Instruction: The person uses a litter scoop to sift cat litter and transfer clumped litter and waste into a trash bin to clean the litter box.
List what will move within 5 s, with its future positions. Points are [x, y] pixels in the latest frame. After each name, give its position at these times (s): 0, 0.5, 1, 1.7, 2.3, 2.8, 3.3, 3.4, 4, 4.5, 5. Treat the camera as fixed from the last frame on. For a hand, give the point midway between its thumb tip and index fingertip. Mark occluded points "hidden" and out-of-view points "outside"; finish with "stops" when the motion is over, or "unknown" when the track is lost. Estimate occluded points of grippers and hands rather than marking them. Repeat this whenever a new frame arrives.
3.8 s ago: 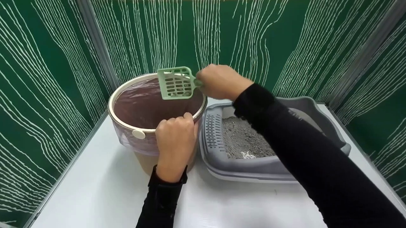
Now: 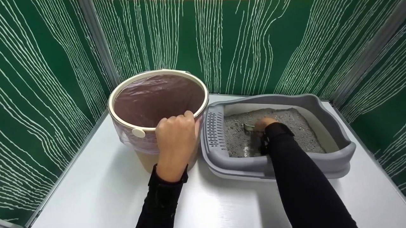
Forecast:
green slotted litter scoop: hidden hidden [261, 109] [261, 112] [257, 111] [253, 111] [254, 115] [253, 115] [254, 107] [223, 73] [185, 84]

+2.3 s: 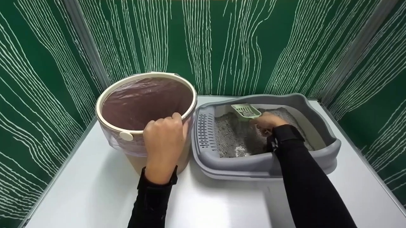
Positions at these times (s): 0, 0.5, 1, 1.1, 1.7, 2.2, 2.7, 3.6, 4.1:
green slotted litter scoop: [247, 111] [243, 111] [244, 115] [243, 115] [243, 107] [210, 75] [172, 87] [199, 57] hidden
right hand: [260, 125] [259, 123] [260, 126] [259, 126] [262, 118] [236, 89] [203, 94] [225, 71] unknown

